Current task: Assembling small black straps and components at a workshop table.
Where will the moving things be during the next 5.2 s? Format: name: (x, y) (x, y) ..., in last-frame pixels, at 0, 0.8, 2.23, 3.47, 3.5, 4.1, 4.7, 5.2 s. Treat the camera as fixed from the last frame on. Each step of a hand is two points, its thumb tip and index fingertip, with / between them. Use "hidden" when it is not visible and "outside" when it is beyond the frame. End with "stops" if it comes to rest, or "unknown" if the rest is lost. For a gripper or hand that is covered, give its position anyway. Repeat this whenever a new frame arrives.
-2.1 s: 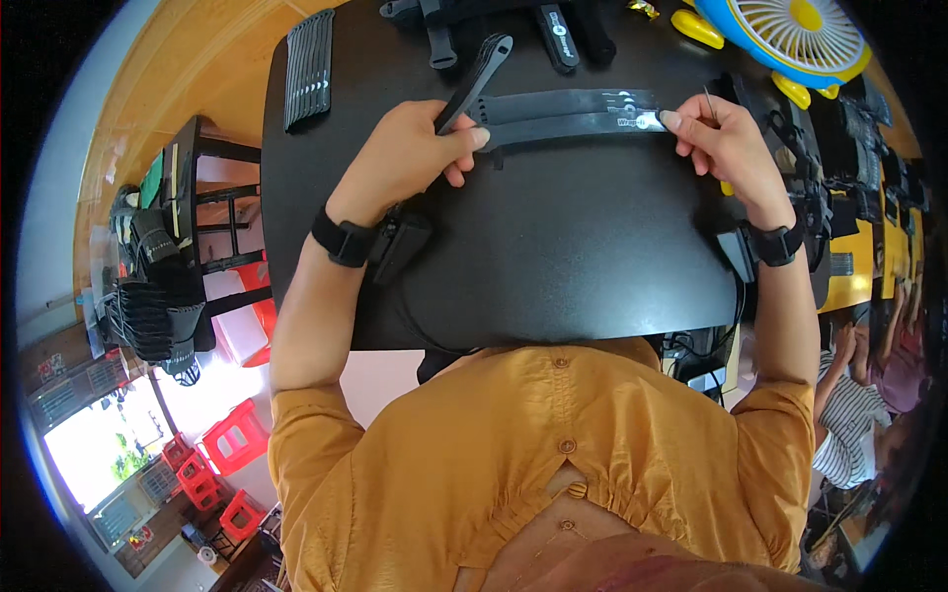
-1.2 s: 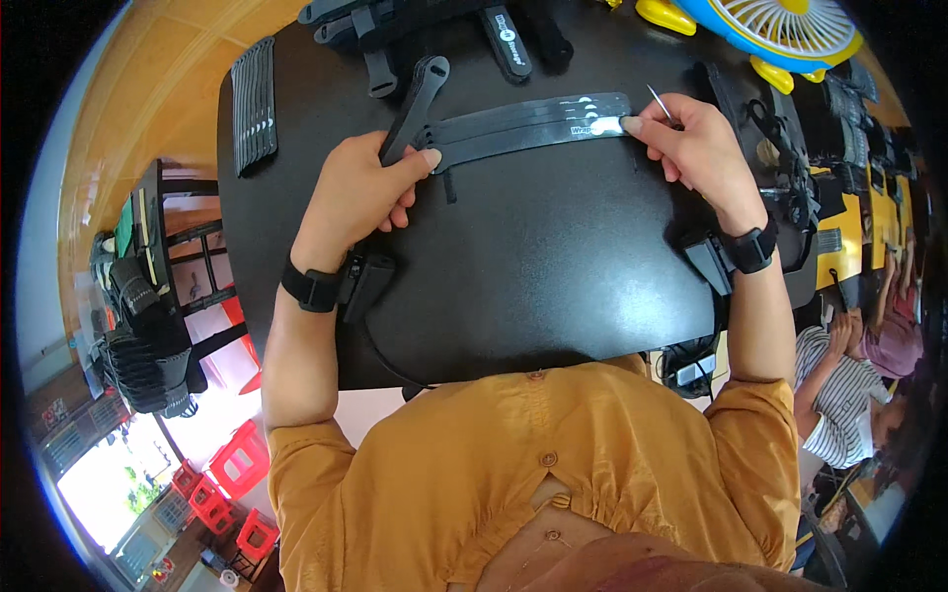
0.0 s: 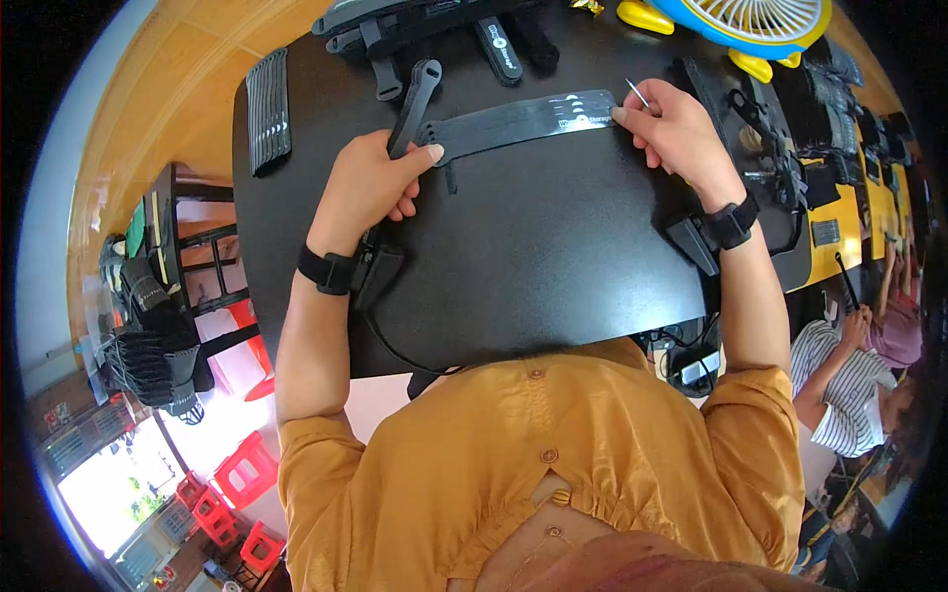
stack of black hook-and-loop straps: (404, 133) (553, 123) (403, 96) (412, 104) (408, 103) (420, 114) (439, 133) (436, 122)
yellow-handled pick tool: (655, 115) (617, 125) (528, 191) (522, 190) (523, 191) (527, 176) (578, 195) (593, 182)
black strap with white logo: (523, 130) (512, 148) stops
left hand: (435, 148)/(414, 167) (520, 178)/(547, 184) (449, 146)/(480, 132) (484, 167)/(484, 193) (484, 169)/(484, 197) (475, 182)/(488, 216) (477, 204)/(492, 245) (509, 201)/(499, 242)
right hand: (622, 113)/(628, 115) (579, 47)/(559, 71) (507, 194)/(503, 192) (514, 179)/(474, 143) (514, 182)/(474, 144) (505, 183)/(476, 149) (508, 208)/(498, 174) (527, 169)/(530, 162)

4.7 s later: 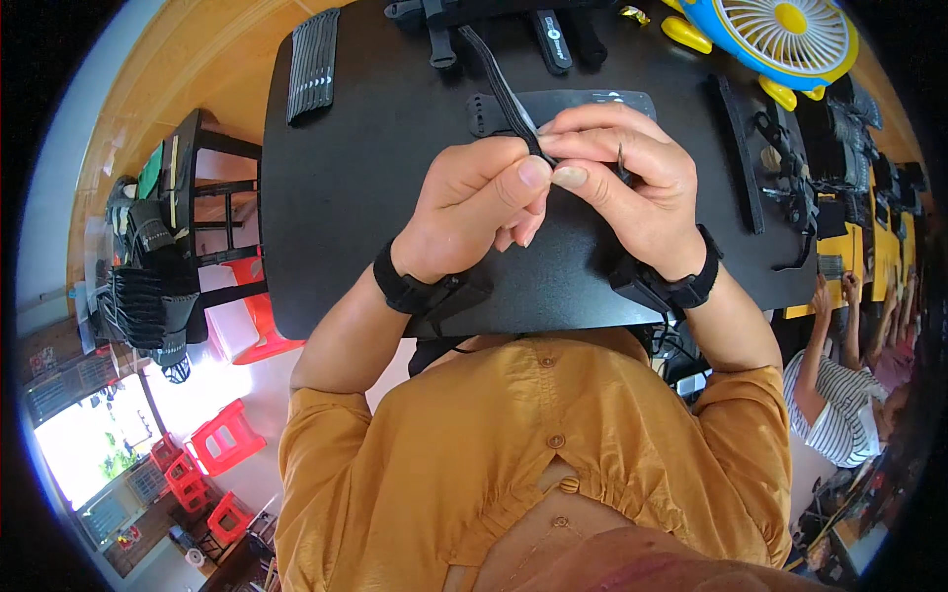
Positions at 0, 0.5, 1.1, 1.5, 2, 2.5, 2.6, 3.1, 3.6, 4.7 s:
stack of black hook-and-loop straps: (504, 95) (500, 85) (537, 59) (574, 61) (628, 101) (580, 74) (571, 62) (603, 137) (532, 140) (526, 169)
yellow-handled pick tool: (624, 172) (637, 163) (656, 120) (619, 162) (717, 100) (615, 150) (606, 159) (609, 162) (612, 166) (686, 217)
black strap with white logo: hidden hidden hidden hidden hidden hidden hidden (648, 86) (552, 163) (610, 206)
left hand: (531, 164)/(535, 209) (559, 169)/(540, 209) (570, 157)/(545, 192) (529, 128)/(536, 146) (575, 159)/(583, 179) (563, 147)/(565, 132) (556, 141)/(557, 118) (589, 177)/(595, 163) (546, 149)/(565, 124) (567, 211)/(555, 219)
right hand: (558, 174)/(552, 142) (579, 142)/(581, 137) (601, 103)/(599, 99) (552, 168)/(562, 120) (673, 64)/(664, 64) (560, 143)/(547, 110) (551, 153)/(534, 121) (709, 47)/(687, 34) (550, 196)/(531, 129) (700, 190)/(635, 176)

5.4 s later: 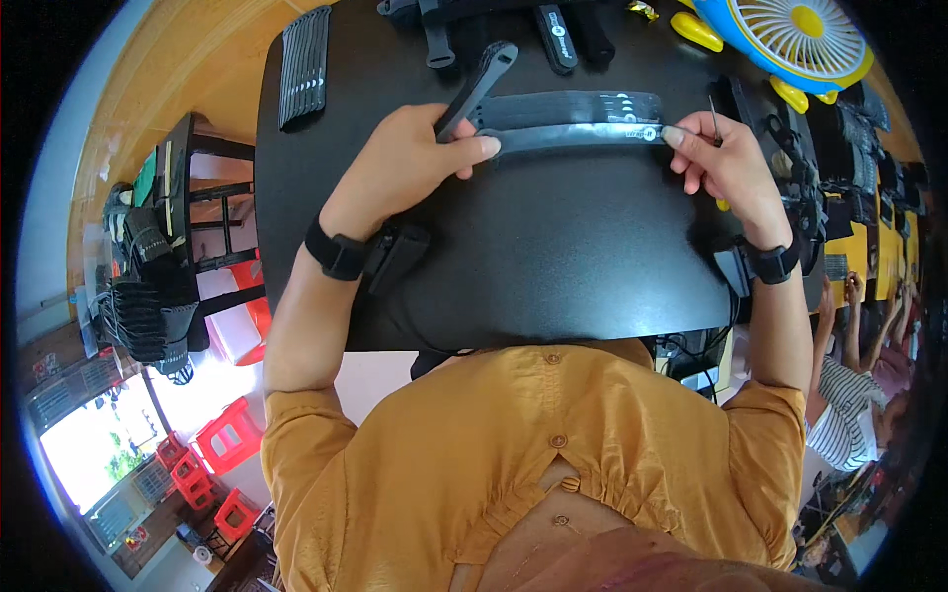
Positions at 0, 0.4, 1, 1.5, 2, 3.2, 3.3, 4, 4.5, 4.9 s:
stack of black hook-and-loop straps: (452, 115) (451, 121) (451, 118) (454, 121) (453, 117) (592, 116) (574, 111) (474, 51) (480, 49) (470, 59)
yellow-handled pick tool: (718, 152) (711, 148) (703, 149) (705, 145) (700, 142) (657, 118) (651, 122) (573, 172) stops
left hand: (491, 145)/(472, 157) (484, 134)/(459, 143) (477, 137)/(454, 147) (479, 138)/(451, 140) (485, 136)/(454, 144) (552, 177)/(578, 186) (537, 168)/(570, 170) (482, 95)/(533, 89) (484, 96)/(537, 94) (494, 104)/(532, 104)
right hand: (670, 138)/(672, 144) (668, 132)/(673, 143) (661, 132)/(667, 143) (661, 131)/(670, 142) (659, 128)/(668, 140) (635, 58)/(618, 79) (633, 56)/(608, 70) (555, 163)/(544, 165) (557, 165)/(546, 168) (559, 161)/(539, 125)

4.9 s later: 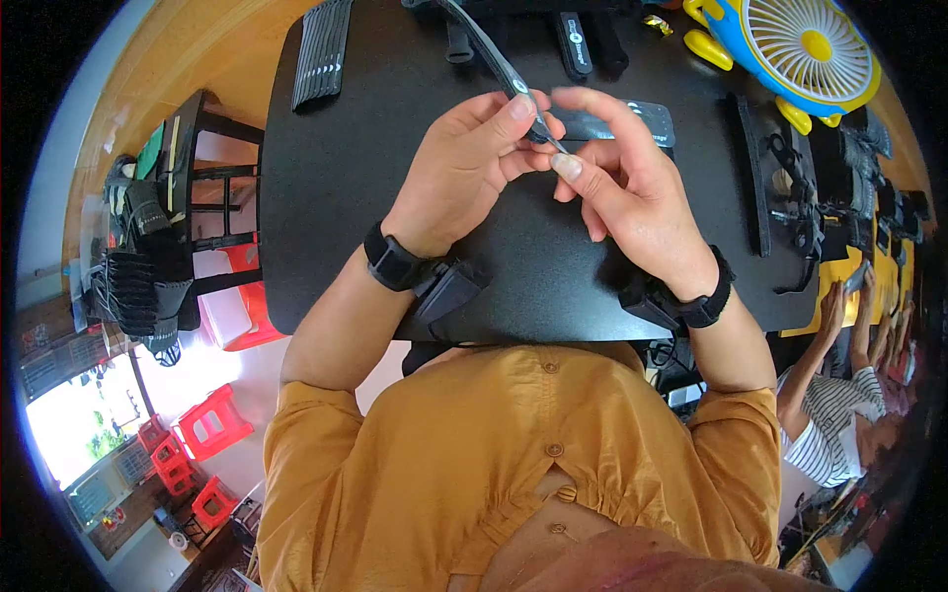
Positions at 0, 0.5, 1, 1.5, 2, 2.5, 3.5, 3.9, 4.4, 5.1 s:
stack of black hook-and-loop straps: (490, 56) (491, 86) (511, 87) (487, 105) (498, 107) (481, 114) (570, 87) (639, 145) (538, 137) (529, 152)
yellow-handled pick tool: (588, 175) (598, 162) (593, 175) (605, 175) (590, 188) (602, 218) (630, 152) (656, 174) (624, 187) (692, 176)
black strap with white logo: hidden hidden hidden hidden hidden hidden (576, 150) (677, 85) (590, 145) (689, 147)
left hand: (510, 101)/(546, 105) (541, 111)/(541, 134) (555, 142)/(533, 157) (551, 151)/(538, 165) (544, 160)/(525, 181) (546, 170)/(521, 192) (557, 154)/(558, 132) (591, 194)/(589, 198) (567, 145)/(579, 136) (561, 154)/(569, 144)
right hand: (568, 161)/(552, 125) (574, 147)/(549, 107) (573, 158)/(548, 112) (581, 155)/(555, 110) (570, 178)/(547, 135) (575, 176)/(538, 131) (584, 154)/(576, 126) (712, 82)/(694, 90) (606, 126)/(593, 132) (723, 114)/(671, 114)

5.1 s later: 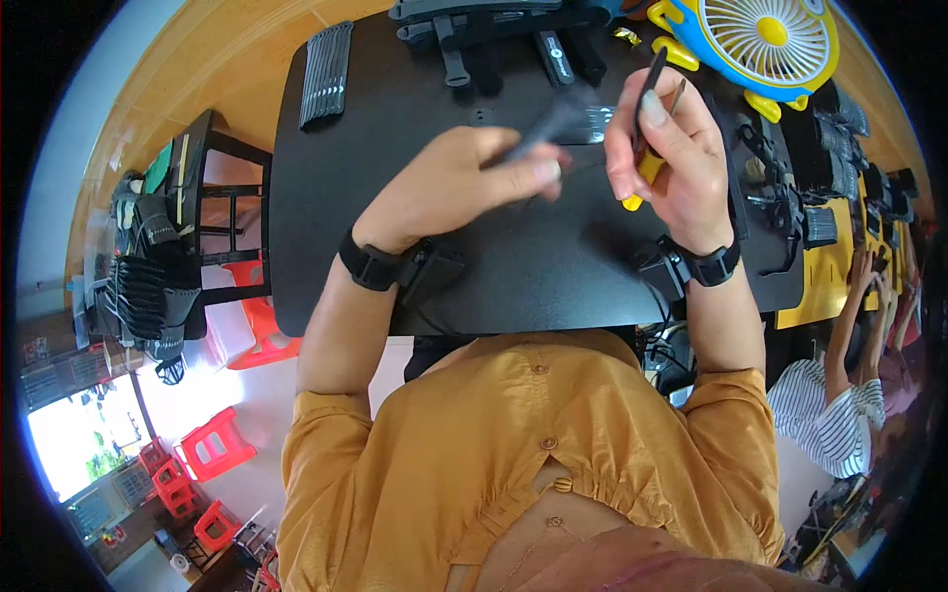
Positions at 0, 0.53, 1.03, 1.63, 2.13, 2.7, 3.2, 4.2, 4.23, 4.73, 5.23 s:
stack of black hook-and-loop straps: (511, 154) (485, 184) (455, 133) (455, 131) (458, 132) (484, 110) (579, 131) (477, 67) (477, 68) (471, 75) (470, 75)
yellow-handled pick tool: (652, 155) (678, 197) (685, 169) (682, 170) (680, 168) (670, 160) (637, 138) (561, 162) (561, 162) (562, 157) (559, 153)
black strap with white logo: (640, 126) (563, 207) (560, 151) (561, 149) (558, 148) (565, 129) stops
left hand: (537, 152)/(546, 146) (508, 221)/(494, 212) (483, 156)/(464, 163) (488, 154)/(462, 160) (484, 155)/(455, 161) (504, 114)/(513, 145) (547, 170)/(571, 196) (491, 102)/(532, 102) (492, 103)/(532, 102) (497, 111)/(530, 105) (488, 106)/(529, 103)
right hand: (671, 97)/(627, 105) (637, 198)/(621, 189) (644, 148)/(649, 161) (647, 146)/(649, 158) (643, 143)/(645, 153) (624, 120)/(619, 128) (616, 75)/(604, 99) (554, 160)/(550, 154) (554, 161)/(550, 154) (562, 160)/(556, 150) (560, 158)/(560, 158)

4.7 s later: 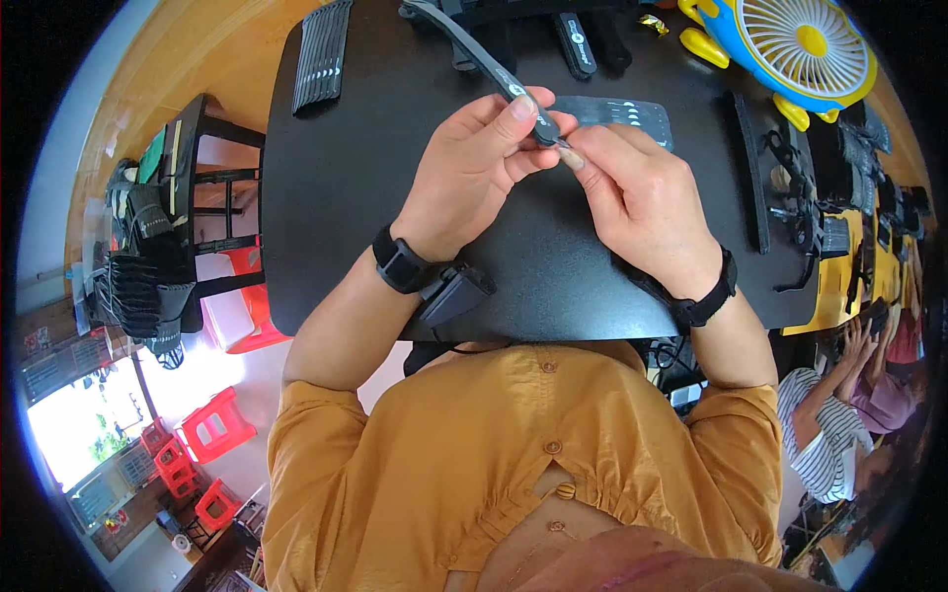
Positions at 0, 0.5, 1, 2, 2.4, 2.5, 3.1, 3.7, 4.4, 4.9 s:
stack of black hook-and-loop straps: (483, 59) (482, 59) (479, 68) (535, 83) (519, 174) (512, 180) (503, 239) (489, 219) (518, 261) (512, 249)
yellow-handled pick tool: (582, 158) (580, 155) (591, 153) hidden hidden hidden hidden (582, 345) (604, 353) (615, 331)
left hand: (511, 102)/(549, 96) (502, 97)/(548, 95) (510, 103)/(542, 100) (600, 213)/(543, 204) (553, 253)/(528, 244) (547, 261)/(530, 255) (546, 310)/(535, 308) (541, 278)/(527, 284) (528, 323)/(528, 328) (561, 331)/(543, 328)
right hand: (582, 161)/(576, 150) (580, 161)/(581, 160) (586, 155)/(578, 141) (615, 231)/(587, 196) (574, 282)/(551, 256) (568, 289)/(550, 262) (568, 337)/(553, 315) (564, 308)/(543, 277) (554, 342)/(552, 321) (572, 318)/(570, 315)

